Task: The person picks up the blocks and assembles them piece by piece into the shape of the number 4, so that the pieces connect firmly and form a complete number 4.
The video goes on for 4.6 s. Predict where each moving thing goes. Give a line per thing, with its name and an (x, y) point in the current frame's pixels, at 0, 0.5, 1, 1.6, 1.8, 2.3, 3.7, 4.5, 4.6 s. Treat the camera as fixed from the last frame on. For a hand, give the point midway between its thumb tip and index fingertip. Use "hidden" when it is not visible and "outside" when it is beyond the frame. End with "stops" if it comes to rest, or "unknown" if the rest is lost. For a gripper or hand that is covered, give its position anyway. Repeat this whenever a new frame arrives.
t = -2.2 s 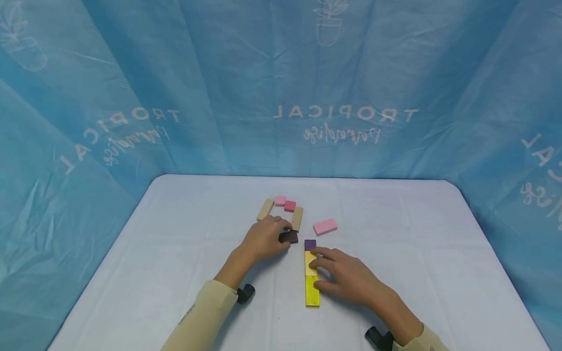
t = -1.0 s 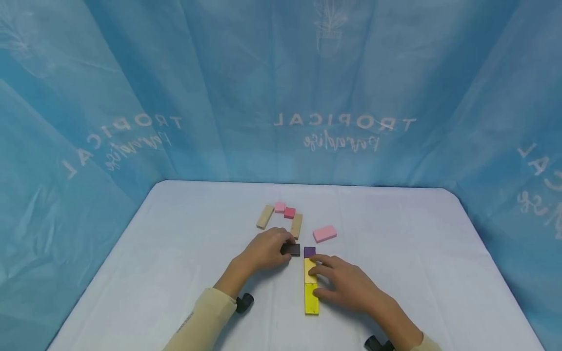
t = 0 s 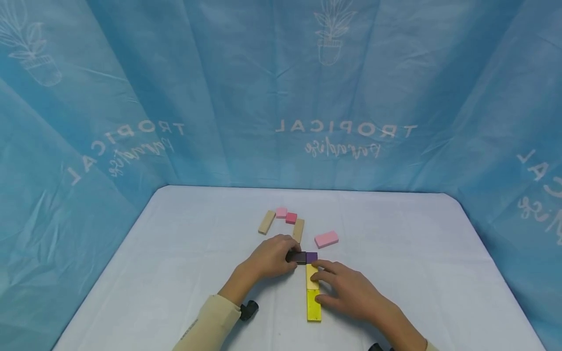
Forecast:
left hand: (292, 258) (291, 259) (293, 258) (293, 258) (295, 259) (299, 269) (306, 283) stops

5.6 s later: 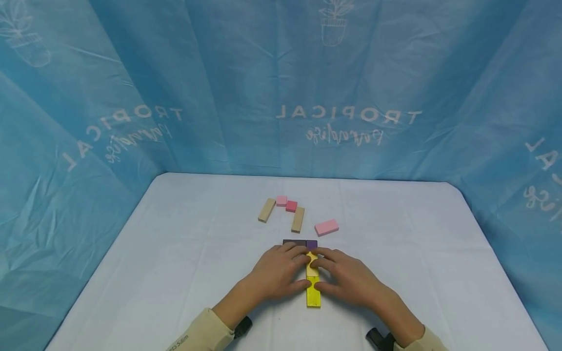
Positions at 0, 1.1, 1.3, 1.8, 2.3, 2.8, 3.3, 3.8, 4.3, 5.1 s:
right hand: (306, 276) (308, 268) (308, 266) (316, 250) (320, 237) (321, 230) stops

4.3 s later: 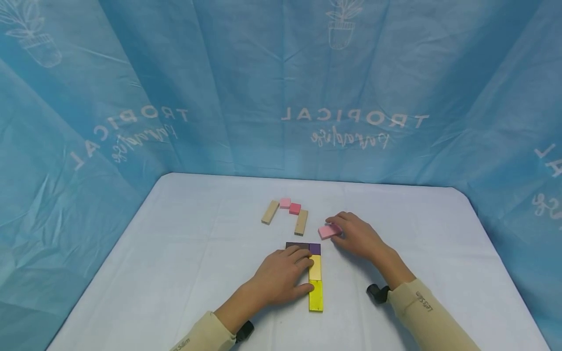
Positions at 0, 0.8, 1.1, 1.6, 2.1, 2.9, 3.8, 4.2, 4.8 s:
pink rectangular block: (329, 231) (330, 232) (331, 232) (331, 231) (332, 234) (334, 243) (332, 249) stops
right hand: (322, 230) (322, 232) (322, 232) (321, 232) (322, 235) (323, 245) (321, 251) (321, 252) (314, 254)

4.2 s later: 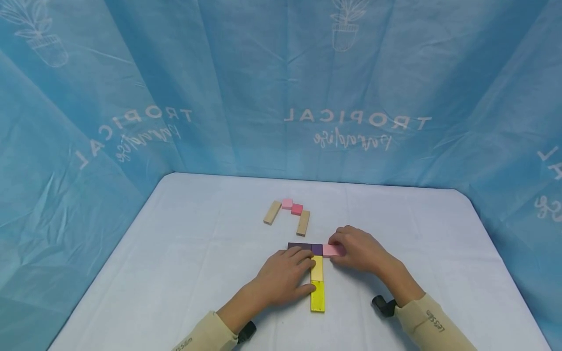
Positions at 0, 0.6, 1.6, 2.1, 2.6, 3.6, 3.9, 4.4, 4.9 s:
right hand: (322, 253) (316, 255) (314, 241) (310, 231) (306, 227) (298, 222) (298, 224) (299, 225) (306, 227)

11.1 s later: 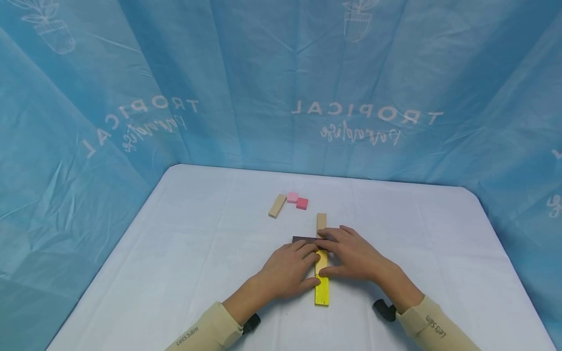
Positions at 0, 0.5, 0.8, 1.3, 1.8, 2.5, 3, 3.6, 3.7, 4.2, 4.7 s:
left hand: (313, 269) (312, 265) (311, 264) (310, 263) (304, 255) (278, 229) (272, 219) (273, 212) (275, 209) (279, 203) (282, 198)

